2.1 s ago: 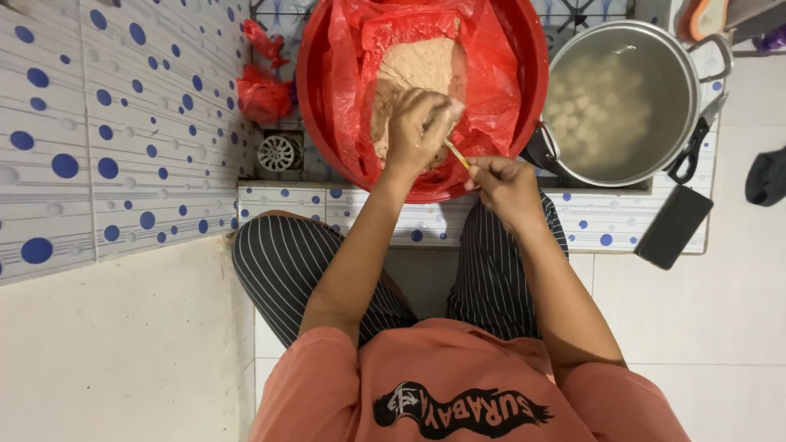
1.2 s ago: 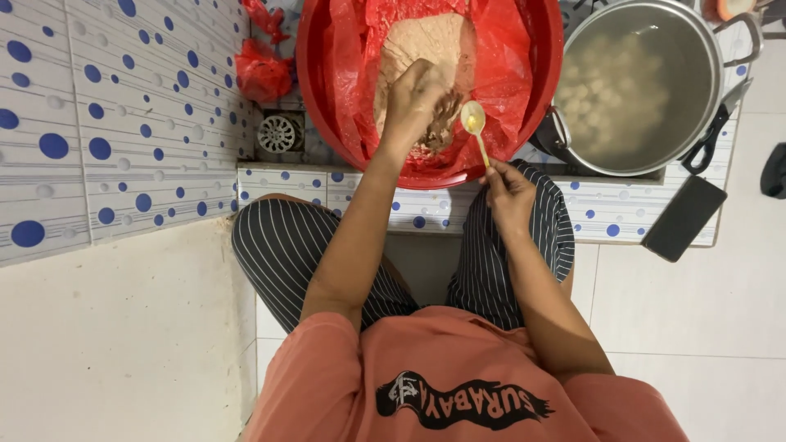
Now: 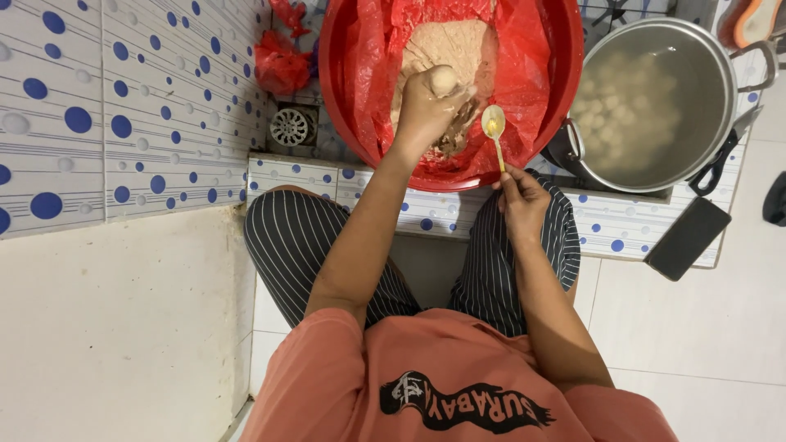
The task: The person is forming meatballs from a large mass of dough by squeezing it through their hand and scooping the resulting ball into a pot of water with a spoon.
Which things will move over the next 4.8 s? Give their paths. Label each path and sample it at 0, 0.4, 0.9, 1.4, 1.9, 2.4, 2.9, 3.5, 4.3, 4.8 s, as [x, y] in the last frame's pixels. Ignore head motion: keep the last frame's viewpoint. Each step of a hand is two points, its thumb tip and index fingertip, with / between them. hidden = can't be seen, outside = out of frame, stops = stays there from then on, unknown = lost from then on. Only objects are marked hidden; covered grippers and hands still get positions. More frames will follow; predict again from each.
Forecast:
small spoon with yellow handle: [496, 139] [505, 133] [530, 99] [484, 71] [481, 128] [661, 144] [475, 157] [480, 140] [494, 149] [492, 146]
beige dough ball: [443, 80] [449, 84] [447, 84] [445, 84] [468, 112] hidden hidden hidden hidden hidden
left hand: [474, 90]/[461, 92] [486, 92]/[475, 72] [462, 73]/[465, 93] [481, 99]/[471, 98] [458, 124]/[454, 111] [456, 104]/[456, 105] [491, 99]/[475, 78] [423, 68]/[419, 66] [475, 104]/[465, 89] [460, 86]/[461, 92]
right hand: [505, 173]/[502, 165] [514, 171]/[512, 160] [541, 144]/[539, 131] [526, 122]/[516, 109] [512, 158]/[505, 150] [661, 176]/[662, 169] [506, 185]/[498, 175] [513, 163]/[506, 159] [504, 183]/[503, 172] [502, 181]/[501, 170]

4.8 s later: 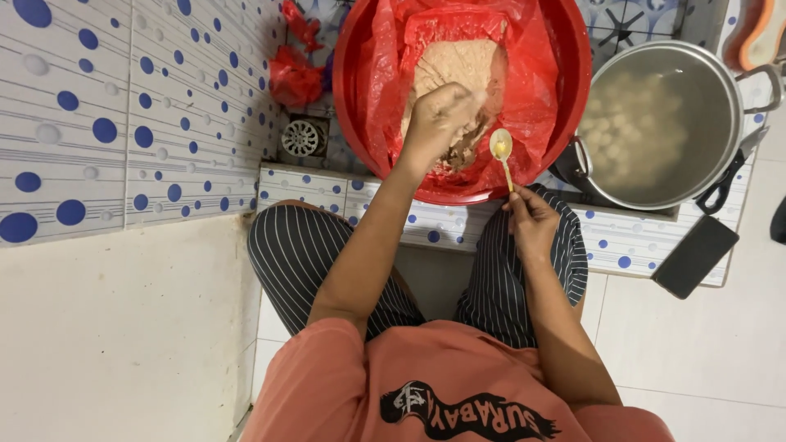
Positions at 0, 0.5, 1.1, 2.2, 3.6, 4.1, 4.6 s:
small spoon with yellow handle: [504, 160] [509, 157] [504, 96] [496, 102] [647, 155] [575, 175] [572, 174]
left hand: [475, 101]/[476, 107] [486, 105]/[474, 94] [487, 122]/[476, 112] [496, 122]/[481, 118] [456, 105]/[459, 99] [448, 116]/[478, 98] [449, 157]/[445, 131]
right hand: [513, 194]/[512, 183] [519, 194]/[517, 183] [547, 145]/[534, 126] [534, 145]/[525, 135] [644, 196]/[642, 187] [570, 212]/[571, 202] [569, 212]/[571, 202]

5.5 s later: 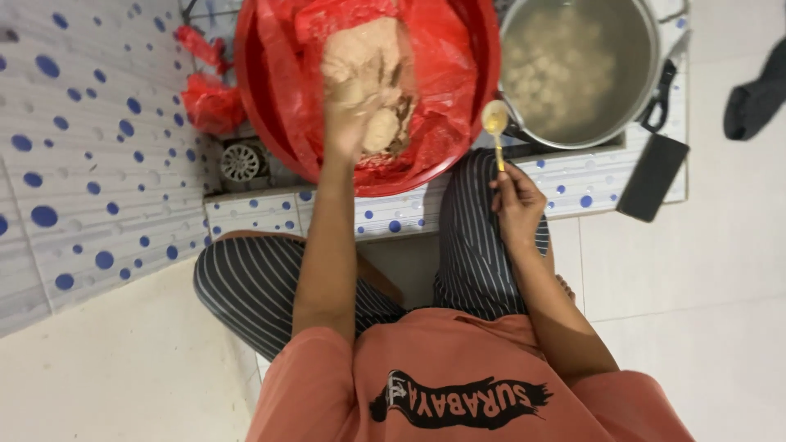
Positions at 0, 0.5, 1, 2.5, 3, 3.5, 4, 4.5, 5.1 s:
small spoon with yellow handle: [497, 134] [498, 132] [497, 132] [495, 133] [470, 80] [389, 67] [440, 114] [592, 72] [582, 113]
beige dough ball: hidden [364, 87] hidden [369, 78] [362, 80] [370, 84] [426, 102] hidden hidden
left hand: [388, 93]/[368, 60] [395, 94]/[387, 85] [390, 72]/[386, 72] [398, 87]/[384, 68] [401, 79]/[387, 67] [408, 89]/[397, 77] [393, 113]/[393, 69] [387, 115]/[389, 120] [381, 129]/[385, 104]
right hand: [503, 173]/[502, 163] [502, 171]/[500, 161] [503, 170]/[502, 160] [501, 171]/[501, 161] [499, 123]/[493, 111] [456, 107]/[430, 88] [473, 139]/[468, 134] [601, 105]/[599, 97] [599, 132]/[593, 128]

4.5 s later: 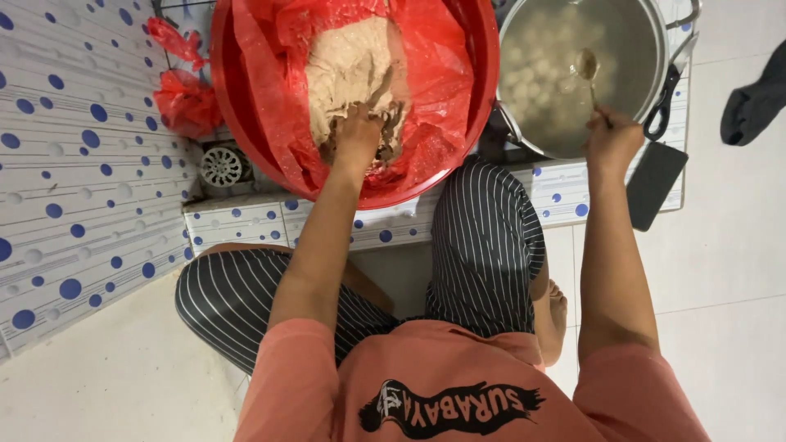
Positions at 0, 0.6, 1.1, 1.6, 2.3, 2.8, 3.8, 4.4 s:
small spoon with yellow handle: [591, 81] [579, 123] [508, 126] [483, 144] [481, 142] [482, 142] [476, 123] [377, 98]
left hand: [376, 122]/[377, 127] [369, 141]/[373, 113] [333, 93]/[325, 94] [391, 110]/[358, 71] [389, 111]/[362, 113] [390, 105]/[372, 105] [361, 92]/[369, 116] [400, 108]/[390, 97]
right hand: [598, 115]/[596, 107] [596, 144]/[589, 139] [519, 166]/[516, 160] [490, 185]/[490, 173] [488, 182]/[488, 171] [489, 182]/[488, 170] [496, 171]/[494, 159] [445, 140]/[419, 126]

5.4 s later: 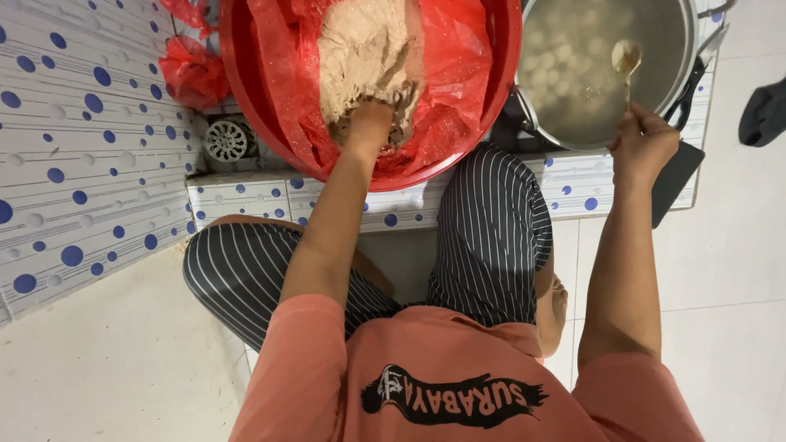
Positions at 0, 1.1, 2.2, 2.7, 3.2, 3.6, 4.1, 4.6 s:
small spoon with yellow handle: [628, 75] [457, 162] [458, 158] [458, 157] [458, 158] [467, 138] [414, 74] [402, 107]
beige dough ball: hidden hidden [355, 80] [363, 86] [367, 86] [372, 84] [377, 81] [383, 95]
left hand: [375, 126]/[382, 124] [341, 77]/[331, 83] [385, 83]/[371, 55] [399, 93]/[392, 87] [410, 98]/[391, 70] [392, 85]/[391, 87] [423, 92]/[402, 80] [397, 102]/[390, 94]
right hand: [626, 115]/[621, 103] [475, 200]/[472, 188] [472, 197]/[470, 183] [473, 197]/[471, 183] [474, 198]/[472, 184] [484, 180]/[484, 165] [472, 123]/[451, 104] [442, 136]/[432, 129]

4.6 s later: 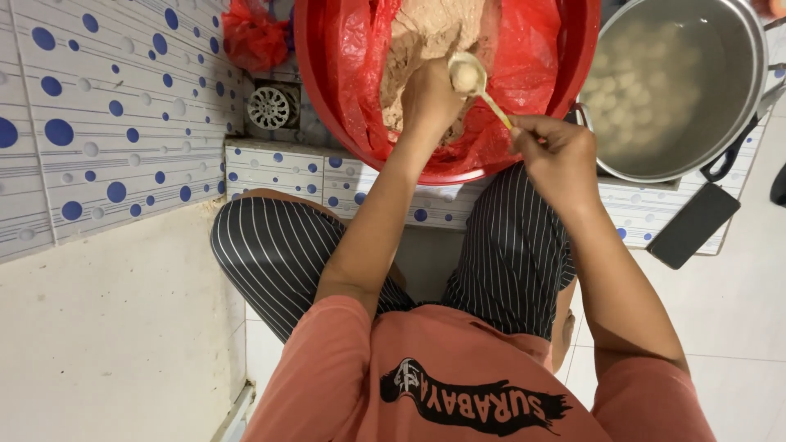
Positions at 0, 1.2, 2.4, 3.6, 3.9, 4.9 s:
small spoon with yellow handle: [481, 93] [631, 140] [655, 68] [655, 114] [601, 93] [513, 78]
beige dough ball: hidden hidden hidden [408, 67] [415, 69] [443, 74]
left hand: [467, 90]/[461, 81] [438, 124]/[439, 106] [409, 31]/[395, 48] [447, 76]/[427, 62] [470, 75]/[465, 67] [486, 97]/[473, 75]
right hand: [516, 130]/[506, 121] [634, 183]/[628, 181] [679, 100]/[677, 86] [668, 157]/[667, 135] [619, 140]/[614, 130] [562, 128]/[551, 109]

